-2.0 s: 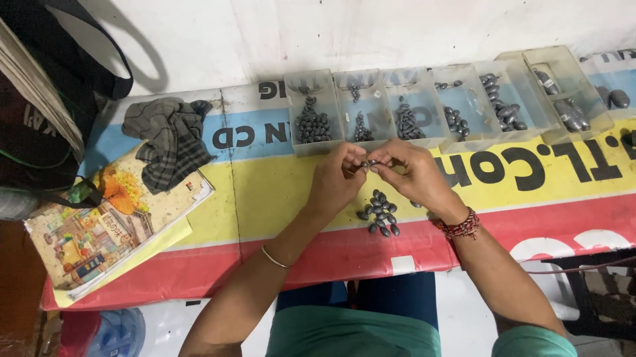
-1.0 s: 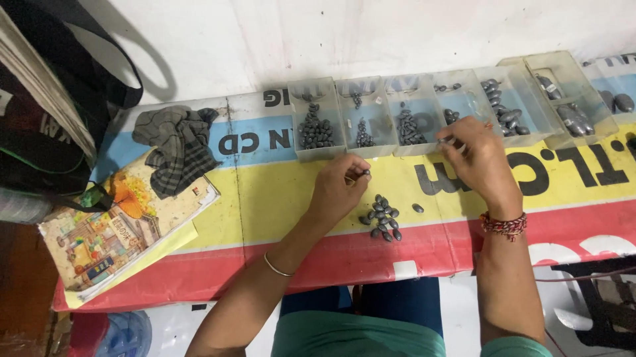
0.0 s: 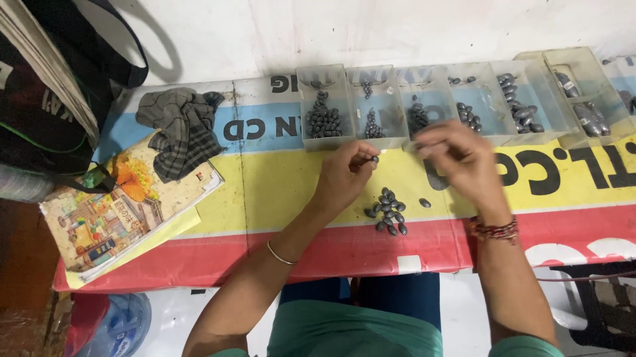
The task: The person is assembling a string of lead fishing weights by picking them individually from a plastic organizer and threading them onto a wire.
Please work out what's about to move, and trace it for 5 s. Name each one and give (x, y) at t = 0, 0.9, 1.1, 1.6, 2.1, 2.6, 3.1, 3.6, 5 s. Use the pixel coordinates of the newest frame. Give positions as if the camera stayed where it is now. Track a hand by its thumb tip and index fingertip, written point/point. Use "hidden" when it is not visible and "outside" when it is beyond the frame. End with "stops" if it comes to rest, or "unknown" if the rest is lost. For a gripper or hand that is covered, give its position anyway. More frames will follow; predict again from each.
oval lead weight: (426, 148) (388, 163) (390, 162) (442, 128) hidden hidden hidden hidden hidden
oval lead weight: hidden hidden hidden hidden hidden (376, 178) (385, 166) (384, 168) hidden
oval lead weight: hidden hidden hidden hidden hidden (383, 199) (392, 167) (387, 175) hidden
left hand: (373, 163)/(376, 153) (379, 162)/(379, 152) (381, 163)/(379, 153) (387, 173)/(393, 156) (380, 188)/(383, 192) (375, 178)/(374, 176) (380, 165)/(382, 158) (377, 171)/(378, 166) (376, 177)/(378, 173)
right hand: (418, 152)/(412, 141) (386, 170)/(386, 156) (383, 168)/(386, 153) (442, 129)/(438, 119) (430, 164)/(423, 163) (391, 198)/(382, 194) (392, 175)/(390, 160) (382, 174)/(380, 161) (395, 204)/(389, 201)

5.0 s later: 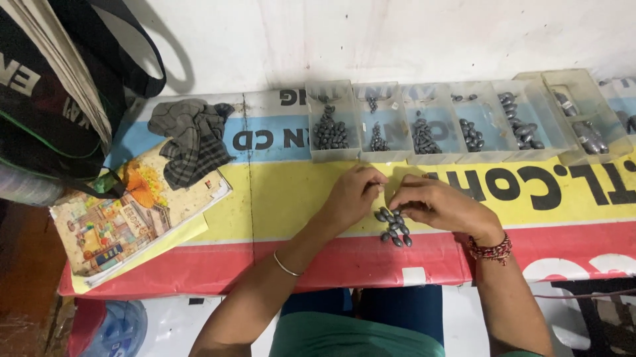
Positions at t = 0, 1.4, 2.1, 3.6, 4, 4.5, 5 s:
oval lead weight: hidden (401, 180) (424, 160) (413, 168) (501, 132) hidden hidden
oval lead weight: hidden (393, 179) (397, 163) (397, 163) (397, 163) (394, 169) (391, 174)
left hand: (383, 187)/(385, 183) (394, 183)/(394, 171) (376, 166)/(372, 157) (392, 175)/(396, 153) (390, 180)/(392, 173) (385, 190)/(386, 182) (384, 187)/(383, 174)
right hand: (402, 214)/(396, 210) (399, 187)/(401, 176) (423, 168)/(423, 153) (412, 171)/(410, 161) (507, 136)/(507, 130) (398, 171)/(396, 173) (392, 176)/(391, 172)

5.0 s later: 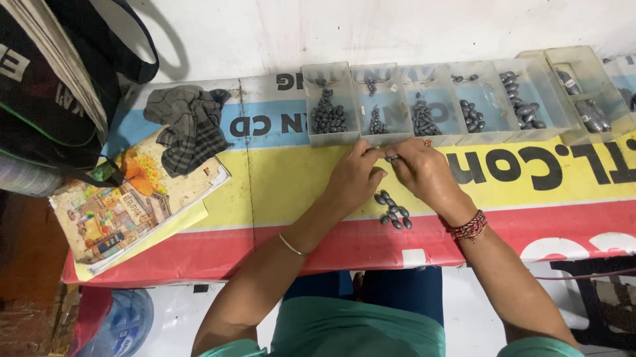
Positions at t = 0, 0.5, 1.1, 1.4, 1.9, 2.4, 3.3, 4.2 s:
oval lead weight: (391, 157) (396, 156) (397, 158) (395, 159) (443, 137) (491, 115) hidden hidden
oval lead weight: hidden hidden hidden hidden hidden (374, 199) (389, 165) hidden
oval lead weight: hidden hidden hidden hidden hidden hidden (396, 166) (475, 118)
left hand: (383, 170)/(382, 157) (383, 164)/(383, 156) (389, 161)/(390, 153) (387, 160)/(385, 152) (397, 173)/(399, 166) (381, 203)/(389, 197) (387, 167)/(390, 160) (369, 151)/(376, 141)
right hand: (391, 158)/(391, 155) (395, 165)/(390, 151) (391, 165)/(392, 151) (393, 166)/(391, 153) (458, 126)/(456, 119) (492, 117)/(492, 113) (396, 172)/(394, 160) (479, 116)/(479, 116)

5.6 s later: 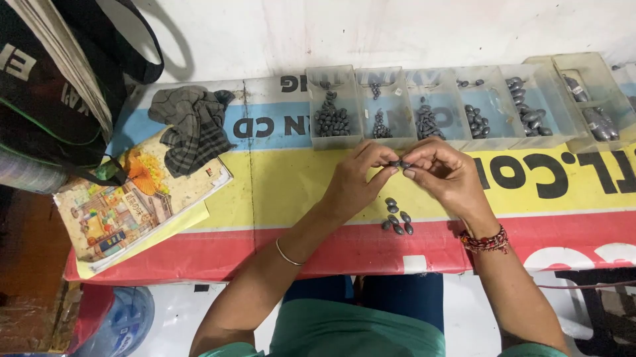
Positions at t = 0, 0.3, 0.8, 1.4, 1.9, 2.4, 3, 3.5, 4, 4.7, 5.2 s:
oval lead weight: (391, 202) (391, 202) (391, 202) (386, 200) (384, 186) (394, 167) (394, 167) hidden hidden hidden hidden
oval lead weight: (393, 209) (393, 209) (393, 209) (393, 209) (390, 188) (401, 169) (402, 169) (405, 161) hidden hidden hidden
oval lead weight: (386, 225) (386, 225) (386, 225) (386, 225) (386, 225) (386, 225) (386, 225) (386, 225) (386, 225) (403, 166) (402, 167)
oval lead weight: (405, 217) (405, 217) (405, 217) (405, 217) (405, 217) (405, 217) hidden hidden hidden (386, 160) (391, 164)
left hand: (394, 168)/(395, 158) (397, 170)/(397, 160) (397, 165)/(402, 149) (380, 203)/(389, 206) (385, 191)/(382, 184) (394, 169)/(398, 151) (395, 170)/(400, 153) (387, 164)/(395, 138) (362, 165)/(363, 155) (386, 161)/(393, 152) (391, 166)/(394, 158)
right hand: (404, 175)/(405, 161) (403, 174)/(405, 160) (408, 157)/(408, 151) (448, 159)/(444, 162) (399, 194)/(387, 192) (398, 177)/(399, 160) (401, 177)/(405, 164) (400, 161)/(398, 154) (463, 133)/(460, 138) (398, 176)/(402, 157) (400, 174)/(402, 160)

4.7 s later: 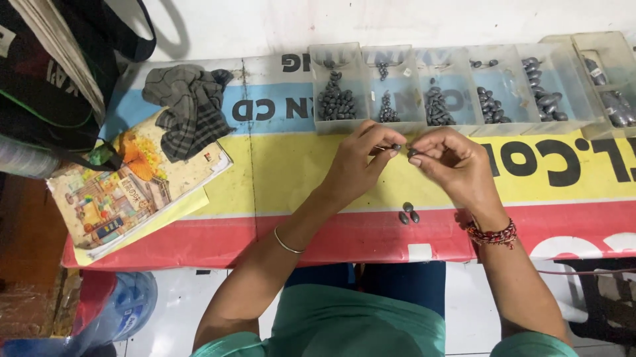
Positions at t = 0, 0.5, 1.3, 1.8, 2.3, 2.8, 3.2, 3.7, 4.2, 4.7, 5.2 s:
oval lead weight: (407, 207) (407, 207) hidden hidden hidden (395, 150) (403, 155) (405, 155) (407, 157) (411, 155) hidden
oval lead weight: (403, 217) (403, 217) (403, 217) (403, 217) (403, 217) (399, 182) (411, 155) (412, 155) (415, 155) (416, 157) hidden
left hand: (394, 148)/(402, 137) (399, 153)/(402, 144) (400, 151)/(403, 138) (381, 139)/(388, 132) (366, 148)/(379, 146) (392, 151)/(398, 146) (401, 155)/(404, 147) (402, 156)/(405, 146) (406, 159)/(408, 149) (403, 157)/(404, 135) (415, 215)/(428, 213)
right hand: (406, 164)/(412, 144) (408, 161)/(411, 146) (408, 156)/(411, 145) (494, 110)/(492, 106) (430, 207)/(420, 197) (401, 191)/(395, 183) (412, 163)/(414, 146) (413, 161)/(415, 147) (413, 158)/(417, 144) (407, 162)/(407, 147) (509, 109)/(519, 101)

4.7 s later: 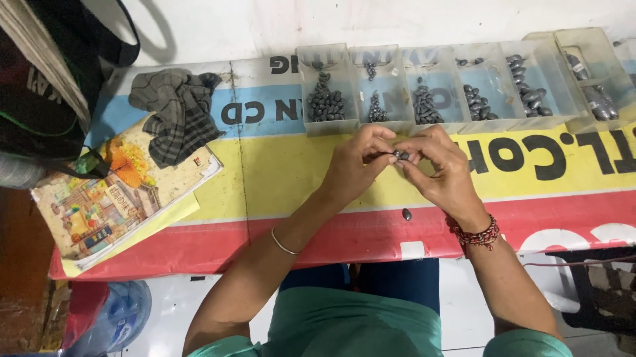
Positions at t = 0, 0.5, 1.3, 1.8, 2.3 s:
oval lead weight: (406, 214) (407, 213) (392, 153) (421, 143) (400, 157)
left hand: (392, 156)/(392, 134) (406, 213)/(418, 210) (389, 157)/(389, 139) (401, 158)/(404, 145) (394, 159)/(393, 163)
right hand: (396, 160)/(396, 145) (493, 106)/(502, 98) (392, 161)/(389, 151) (417, 148)/(417, 131) (395, 164)/(392, 151)

